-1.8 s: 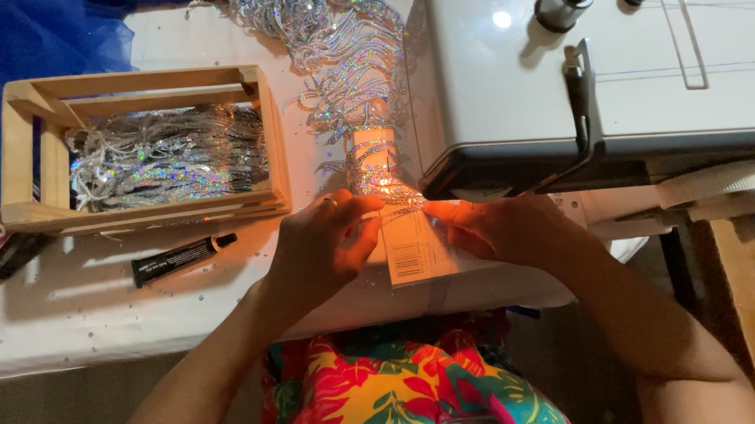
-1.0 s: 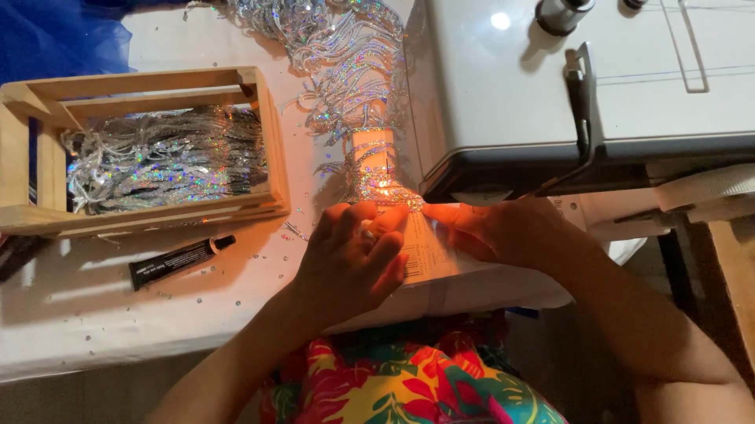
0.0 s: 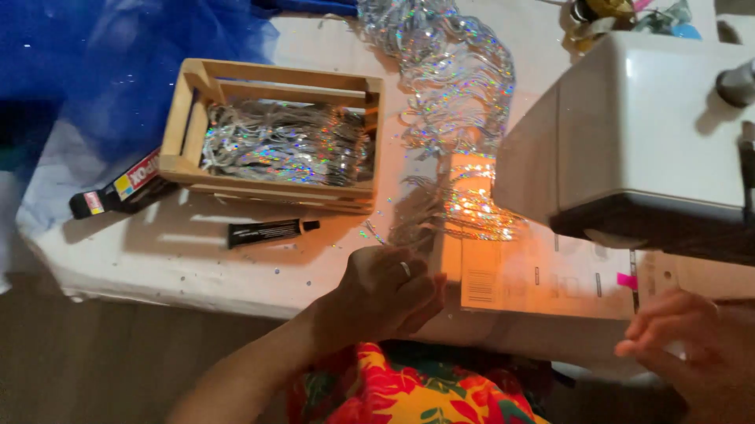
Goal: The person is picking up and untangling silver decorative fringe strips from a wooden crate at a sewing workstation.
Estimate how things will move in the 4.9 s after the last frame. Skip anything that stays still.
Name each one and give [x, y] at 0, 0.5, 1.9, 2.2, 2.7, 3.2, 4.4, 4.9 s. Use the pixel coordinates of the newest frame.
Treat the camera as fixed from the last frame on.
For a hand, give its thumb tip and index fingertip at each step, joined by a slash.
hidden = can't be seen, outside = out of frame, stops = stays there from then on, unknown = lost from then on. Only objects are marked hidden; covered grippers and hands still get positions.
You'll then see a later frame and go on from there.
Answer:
silver sequin fringe strip: hidden hidden hidden hidden hidden hidden [319, 115] [148, 65]
left hand: [448, 281]/[412, 295] [275, 127]/[291, 136] [286, 126]/[288, 132] [278, 136]/[275, 137] [338, 142]/[340, 145] [342, 149]/[341, 146] [318, 114]/[317, 107] outside
right hand: [618, 348]/[642, 347] [701, 385]/[690, 390] [682, 397]/[673, 386] [682, 418]/[668, 390] [675, 413]/[667, 397] [671, 414]/[668, 396] [686, 421]/[663, 395] [678, 423]/[657, 399]

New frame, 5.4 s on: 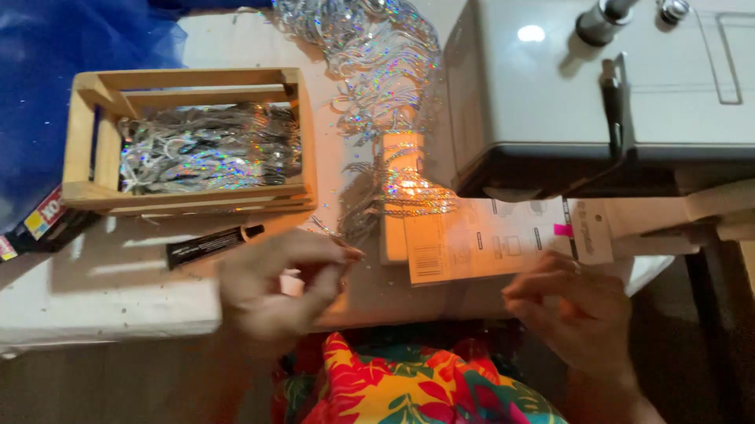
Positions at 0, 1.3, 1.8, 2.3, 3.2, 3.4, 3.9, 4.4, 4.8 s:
silver sequin fringe strip: [352, 253] [442, 280] [442, 282] [440, 284] [451, 279] [448, 278] [457, 283] [454, 275] [451, 221]
left hand: [336, 268]/[343, 258] [447, 293]/[427, 283] [451, 296]/[432, 287] [446, 297]/[430, 290] [440, 289]/[441, 283] [433, 285]/[437, 283] [444, 289]/[448, 285] [445, 300]/[451, 282] [432, 225]/[436, 230]
right hand: [506, 304]/[509, 293] [443, 281]/[456, 281] [445, 279]/[456, 283] [449, 314]/[482, 317] [460, 307]/[483, 313] [475, 350]/[471, 334] [461, 283]/[473, 280] [457, 281]/[463, 275] [477, 224]/[478, 227]

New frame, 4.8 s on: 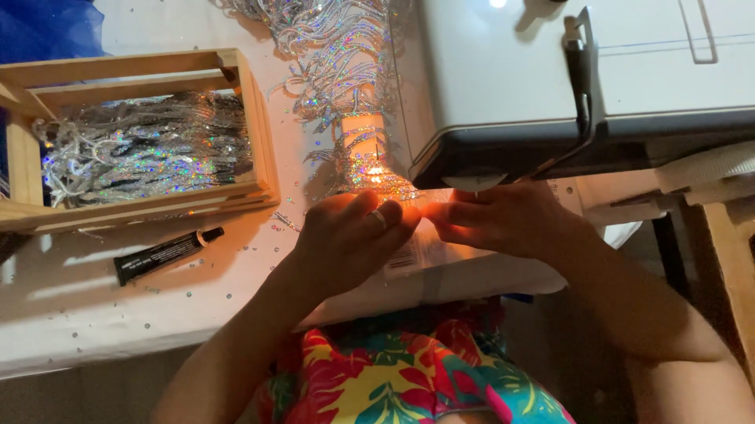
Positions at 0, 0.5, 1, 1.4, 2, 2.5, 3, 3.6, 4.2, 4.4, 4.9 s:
silver sequin fringe strip: [420, 210] [413, 199] [412, 199] [412, 200] [403, 201] [368, 213] [370, 210] [395, 199] [368, 214] stops
left hand: [399, 218]/[405, 221] [381, 209]/[383, 225] [385, 206]/[379, 225] [390, 206]/[382, 222] [367, 212]/[376, 223] [328, 215]/[325, 227] [383, 249]/[375, 221] [428, 258]/[408, 210] [358, 256]/[340, 263] [301, 266]/[267, 289] [145, 157]/[156, 155]
right hand: [448, 210]/[449, 214] [449, 200]/[459, 201] [456, 207]/[451, 198] [451, 218]/[441, 200] [442, 216]/[436, 203] [438, 215]/[441, 209] [429, 219]/[443, 217] [444, 228]/[458, 224] [505, 251]/[512, 243] [527, 286]/[545, 274] [547, 288]/[559, 296]

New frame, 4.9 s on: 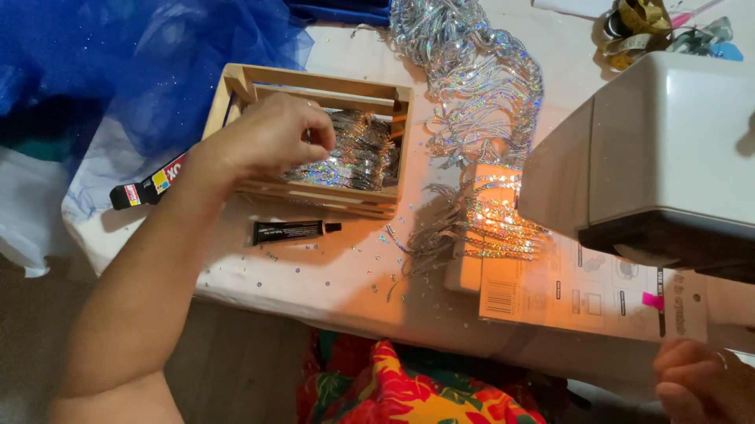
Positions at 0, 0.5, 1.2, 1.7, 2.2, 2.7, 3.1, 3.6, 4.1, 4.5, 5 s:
silver sequin fringe strip: hidden hidden hidden [357, 156] [349, 150] [201, 83] [323, 182] [542, 317] [547, 319] [550, 283] [534, 262]
left hand: [318, 153]/[325, 154] [355, 187]/[356, 182] [361, 172]/[365, 171] [350, 159]/[361, 156] [349, 147]/[356, 143] [172, 23]/[169, 16] [308, 162]/[302, 155] [506, 335]/[516, 313] [518, 332]/[517, 320] [517, 287]/[511, 289] [500, 266]/[500, 275]
right hand: [652, 387]/[663, 402] [628, 404]/[637, 403] [608, 406]/[618, 394] [587, 407]/[613, 399] [592, 419]/[610, 402] [590, 420]/[605, 401] [573, 367]/[587, 365] [530, 319]/[551, 312] [532, 326]/[558, 324] [552, 296]/[571, 298] [548, 280]/[571, 282]

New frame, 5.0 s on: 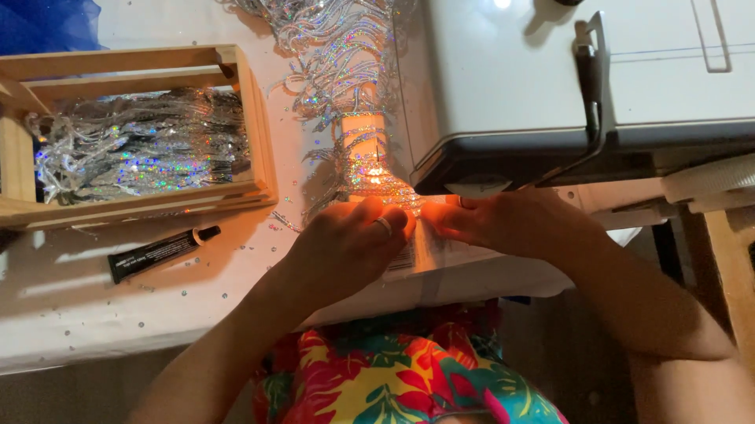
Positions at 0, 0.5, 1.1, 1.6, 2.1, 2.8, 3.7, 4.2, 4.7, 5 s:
silver sequin fringe strip: [416, 212] [416, 212] [414, 211] [408, 213] [371, 222] stops
left hand: [386, 226]/[390, 235] [382, 221]/[381, 239] [382, 223]/[383, 239] [373, 226]/[373, 244] [324, 225]/[323, 240] [347, 243]/[375, 231] [259, 228]/[260, 219] [106, 122]/[70, 155] [221, 170]/[235, 165] [226, 164]/[240, 161]
right hand: [442, 222]/[462, 218] [441, 223]/[459, 219] [447, 225]/[464, 221] [437, 229]/[442, 219] [441, 231]/[438, 222] [436, 234]/[442, 229] [473, 247]/[490, 240] [539, 300]/[530, 286] [594, 301]/[581, 305] [513, 348]/[523, 331]

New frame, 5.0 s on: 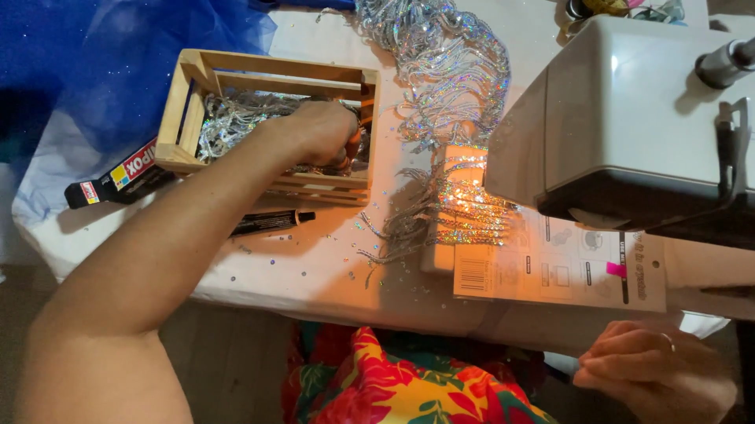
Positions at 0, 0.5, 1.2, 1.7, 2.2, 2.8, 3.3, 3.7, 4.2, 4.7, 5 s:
silver sequin fringe strip: hidden hidden [317, 164] [285, 126] [217, 82] [418, 296] [443, 307] [464, 313] [494, 257] [493, 251] [496, 248]
left hand: [334, 163]/[345, 162] [343, 167]/[325, 160] [313, 165]/[313, 168] [272, 126]/[281, 114] [210, 81]/[207, 61] [410, 303]/[406, 294] [436, 315]/[430, 305] [456, 313]/[460, 308] [469, 252]/[477, 258] [455, 243]/[470, 255] [462, 240]/[459, 258]
right hand: [575, 388]/[589, 373] [579, 391]/[572, 383] [559, 414]/[561, 388] [553, 406]/[550, 377] [548, 390]/[535, 377] [458, 332]/[454, 303] [463, 315]/[458, 308] [493, 316]/[500, 320] [520, 264]/[518, 267] [531, 264]/[517, 252] [526, 259]/[533, 263]

